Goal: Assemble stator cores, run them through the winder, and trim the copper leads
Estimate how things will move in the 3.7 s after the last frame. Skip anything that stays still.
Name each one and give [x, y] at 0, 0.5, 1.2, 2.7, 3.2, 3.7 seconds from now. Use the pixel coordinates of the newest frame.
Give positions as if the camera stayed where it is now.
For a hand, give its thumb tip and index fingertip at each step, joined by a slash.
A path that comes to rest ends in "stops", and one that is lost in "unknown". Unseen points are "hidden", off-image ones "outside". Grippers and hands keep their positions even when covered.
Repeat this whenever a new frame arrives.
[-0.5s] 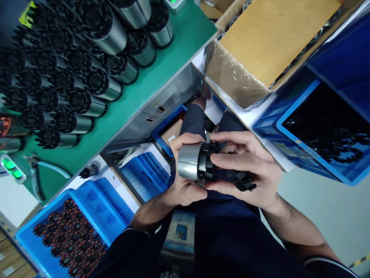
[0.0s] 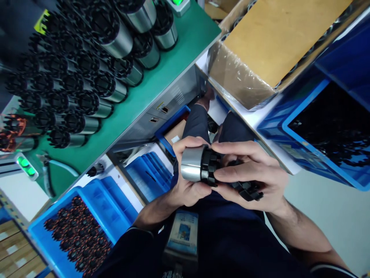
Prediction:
steel stator core: hidden hidden [178, 133] hidden hidden [214, 149]
steel stator core: hidden hidden [192, 163] [203, 180] [210, 175] [216, 170]
black plastic insulator caps: [236, 178] [236, 179] [207, 163] hidden hidden hidden
right hand: [213, 182]/[213, 174] [214, 189]/[216, 168] [201, 185]/[207, 160] [198, 183]/[203, 162] [324, 146]/[308, 133] [331, 138]/[328, 121]

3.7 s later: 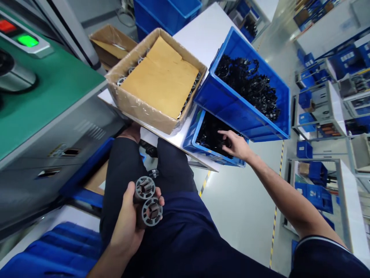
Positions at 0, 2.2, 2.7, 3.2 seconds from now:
steel stator core: [145, 188] hidden hidden [112, 188]
steel stator core: [151, 212] hidden hidden [123, 221]
black plastic insulator caps: hidden [151, 233] [155, 197] [133, 218]
right hand: [222, 144]/[217, 134] [125, 243]/[117, 205] [161, 208]/[149, 191] [135, 242]/[116, 225]

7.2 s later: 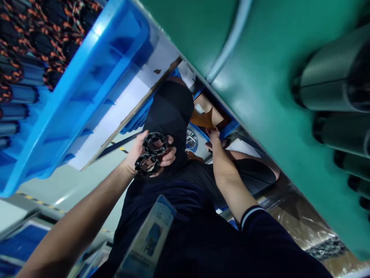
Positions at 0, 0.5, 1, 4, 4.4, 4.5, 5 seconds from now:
steel stator core: [156, 144] [169, 145] [173, 135] hidden hidden hidden hidden
steel stator core: [147, 164] [160, 166] [164, 155] hidden hidden hidden hidden
yellow-brown paper sheet: hidden hidden [204, 116] hidden [224, 139] stops
left hand: [150, 129]/[163, 142] [162, 129]/[185, 144] [170, 119]/[188, 135] unknown

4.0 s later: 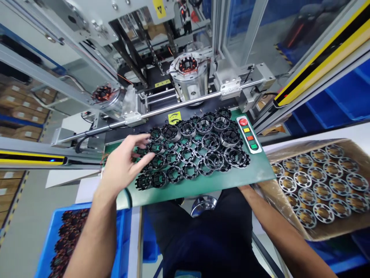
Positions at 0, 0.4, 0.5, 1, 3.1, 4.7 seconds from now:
left hand: [155, 153]/[151, 139] [120, 192]/[120, 194] [113, 194]/[116, 196] [111, 193]/[112, 197] [118, 189]/[121, 191] [212, 250]/[215, 234]

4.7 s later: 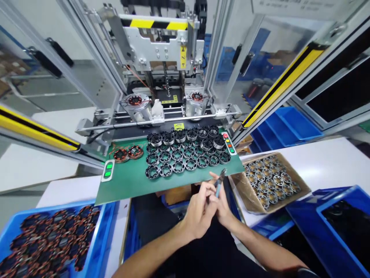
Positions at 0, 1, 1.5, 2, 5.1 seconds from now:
blue-handled wire cutters: hidden [221, 142] [218, 141] [218, 142] [135, 93]
left hand: [214, 197]/[213, 196] [206, 150]/[205, 147] stops

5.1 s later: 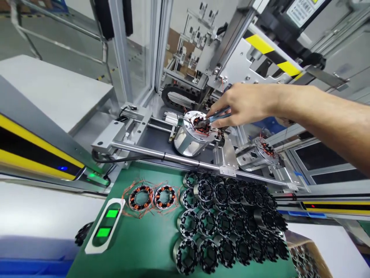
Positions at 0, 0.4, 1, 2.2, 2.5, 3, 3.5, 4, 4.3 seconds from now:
blue-handled wire cutters: [215, 117] [212, 117] [324, 270] [265, 209] [279, 224] [281, 221] stops
copper-wound stator: [201, 124] [201, 124] [201, 124] [201, 124] [201, 124] [205, 123] [198, 121] [158, 155] outside
copper-wound stator: [267, 148] [267, 148] [267, 148] [267, 148] [267, 148] [264, 150] [290, 139] outside [161, 263]
right hand: [212, 129]/[212, 117] [198, 120]/[215, 110] outside/[327, 262] [272, 221]/[266, 203] [289, 223]/[281, 200] [259, 158]/[256, 153] [283, 155]/[281, 153] outside outside/[160, 261]

